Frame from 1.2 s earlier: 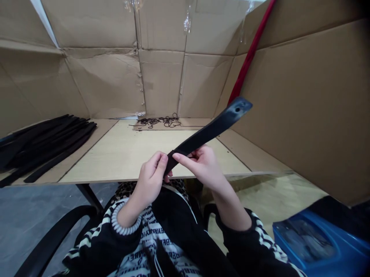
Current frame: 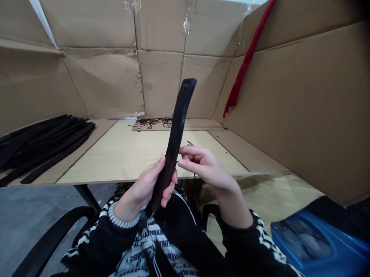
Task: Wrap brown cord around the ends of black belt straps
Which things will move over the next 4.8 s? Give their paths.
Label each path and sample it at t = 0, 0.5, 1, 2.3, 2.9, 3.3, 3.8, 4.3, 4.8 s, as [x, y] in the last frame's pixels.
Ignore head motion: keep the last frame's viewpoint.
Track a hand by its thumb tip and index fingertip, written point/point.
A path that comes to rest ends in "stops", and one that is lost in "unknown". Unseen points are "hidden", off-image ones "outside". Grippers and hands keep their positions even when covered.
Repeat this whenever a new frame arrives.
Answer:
black belt strap with brown wrapping: [171, 158] [174, 158] [178, 164] [165, 158] [165, 163] [166, 160] [170, 161] [169, 157] [170, 157]
length of brown cord: [194, 171] [193, 170] hidden [184, 163] [185, 163] [185, 160] [188, 173] [185, 161] [189, 158]
left hand: [166, 154]/[177, 180] [174, 157]/[175, 172] [177, 166]/[180, 174] [162, 163]/[168, 162] [159, 154]/[172, 178] [166, 162]/[170, 167] [163, 156]/[174, 178] [165, 156]/[171, 160] [163, 162]/[174, 166]
right hand: [173, 162]/[168, 157] [171, 160]/[174, 152] unknown

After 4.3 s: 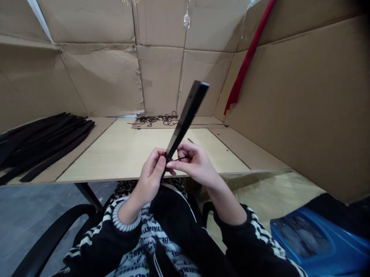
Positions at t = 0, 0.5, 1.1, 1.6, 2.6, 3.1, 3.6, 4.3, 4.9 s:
black belt strap with brown wrapping: [168, 155] [169, 155] [170, 156] [170, 162] [171, 158] [169, 159] [175, 157] [143, 159] [140, 167]
length of brown cord: [184, 159] [188, 156] [191, 170] [189, 171] [193, 172] [190, 172] [195, 172] [166, 163] [163, 166]
left hand: [163, 154]/[169, 158] [161, 160]/[172, 164] [164, 154]/[175, 167] [165, 155]/[173, 177] [162, 148]/[175, 180] [159, 143]/[175, 173] [170, 144]/[182, 172] [165, 159]/[158, 159] [157, 166]/[152, 171]
right hand: [165, 166]/[168, 154] [170, 157]/[177, 157] [169, 157]/[171, 157] [172, 169]/[160, 154] [173, 160]/[177, 159] [166, 156]/[170, 154] [178, 156]/[178, 159] [165, 161]/[166, 151] [165, 166]/[162, 157]

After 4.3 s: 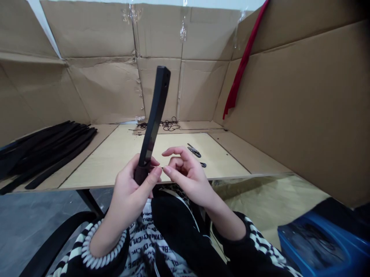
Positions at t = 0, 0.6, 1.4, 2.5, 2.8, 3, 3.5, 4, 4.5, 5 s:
black belt strap with brown wrapping: [143, 165] [140, 172] [140, 177] [146, 181] [148, 183] [147, 182] [150, 182] [153, 182] [156, 184] [146, 181]
length of brown cord: [164, 168] [162, 171] [160, 182] hidden hidden hidden hidden hidden hidden hidden
thread snips with silver blades: [200, 165] [200, 165] [195, 160] [158, 182] [157, 182] [156, 184] [158, 185] [162, 186] [167, 188] [180, 173]
left hand: [163, 164]/[157, 165] [156, 171]/[152, 176] [154, 177]/[152, 183] [161, 185]/[154, 188] [159, 186]/[153, 191] [159, 186]/[152, 190] [159, 187]/[151, 193] [159, 189]/[157, 190] [161, 191]/[161, 192] [159, 183]/[153, 190]
right hand: [163, 166]/[164, 156] [163, 171]/[161, 163] [189, 162]/[192, 160] [159, 180]/[166, 181] [160, 178]/[168, 181] [159, 180]/[167, 181] [160, 185]/[168, 185] [164, 187]/[163, 185] [168, 187]/[167, 188] [173, 178]/[180, 176]

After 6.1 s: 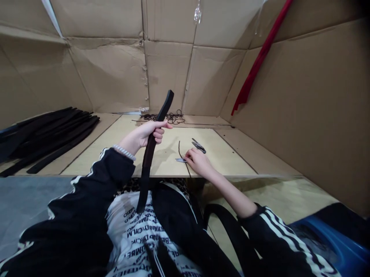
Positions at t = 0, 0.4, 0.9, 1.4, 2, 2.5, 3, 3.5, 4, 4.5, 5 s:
black belt strap with brown wrapping: [151, 142] [153, 156] [154, 158] [153, 158] [155, 163] [155, 160] [155, 157] [152, 155] [153, 155] [154, 159] [158, 160]
metal tweezers: [199, 144] [199, 144] [199, 144] [199, 144] [199, 144] [199, 144] [199, 144] [199, 144] [199, 143] [196, 124] hidden
left hand: [167, 123]/[170, 128] [166, 145]/[165, 155] [159, 147]/[171, 145] [158, 144]/[168, 147] [168, 152]/[160, 172] [164, 157]/[160, 158] [153, 146]/[155, 158] [148, 145]/[151, 160] [150, 148]/[151, 160] [151, 152]/[152, 166] [154, 157]/[155, 169]
right hand: [185, 157]/[186, 159] [185, 158]/[186, 161] [187, 159]/[188, 162] [188, 150]/[187, 152] [148, 149]/[153, 155] [155, 150]/[154, 153] [168, 152]/[167, 156] [198, 143]/[200, 144] [196, 144]/[199, 142] [196, 129]/[196, 129] [173, 156]/[179, 150]

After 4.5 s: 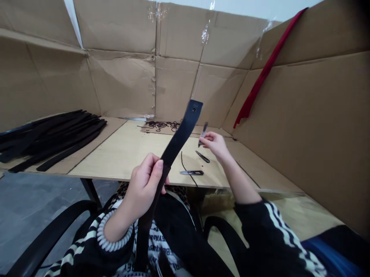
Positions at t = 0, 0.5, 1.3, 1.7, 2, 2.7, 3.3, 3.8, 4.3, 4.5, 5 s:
black belt strap with brown wrapping: [165, 165] [168, 166] [166, 168] [167, 168] [167, 167] [168, 167] [171, 167] [174, 167] [160, 164] [162, 167] [165, 167]
metal tweezers: [203, 135] [209, 157] [200, 162] [198, 153] [193, 153] [187, 152] [183, 156] [189, 155] [197, 149] [200, 146] [186, 155]
left hand: [162, 159]/[162, 172] [166, 163]/[165, 174] [163, 162]/[164, 174] [162, 163]/[165, 174] [164, 163]/[165, 174] [166, 162]/[166, 174] [168, 161]/[169, 172] [172, 160]/[174, 172] [152, 155]/[158, 169] [153, 157]/[167, 170] [158, 160]/[170, 173]
right hand: [200, 139]/[200, 139] [185, 163]/[193, 158] [180, 163]/[184, 166] [182, 158]/[185, 161] [178, 160]/[194, 138] [178, 154]/[192, 142] [175, 159]/[185, 143] [181, 155]/[189, 144] unknown

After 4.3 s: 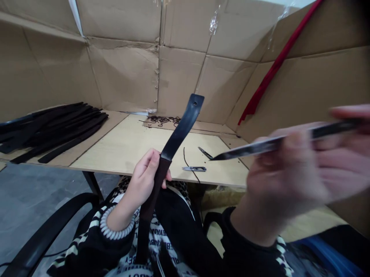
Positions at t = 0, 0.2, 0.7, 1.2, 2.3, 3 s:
black belt strap with brown wrapping: [165, 159] [167, 162] [169, 163] [169, 160] [59, 109] [69, 120]
metal tweezers: [204, 144] [208, 141] [191, 150] [226, 135] [226, 164] [228, 163]
left hand: [157, 150]/[161, 164] [157, 151]/[171, 166] [163, 155]/[175, 169] [167, 153]/[174, 166] [94, 111]/[78, 110] [90, 127]/[81, 128]

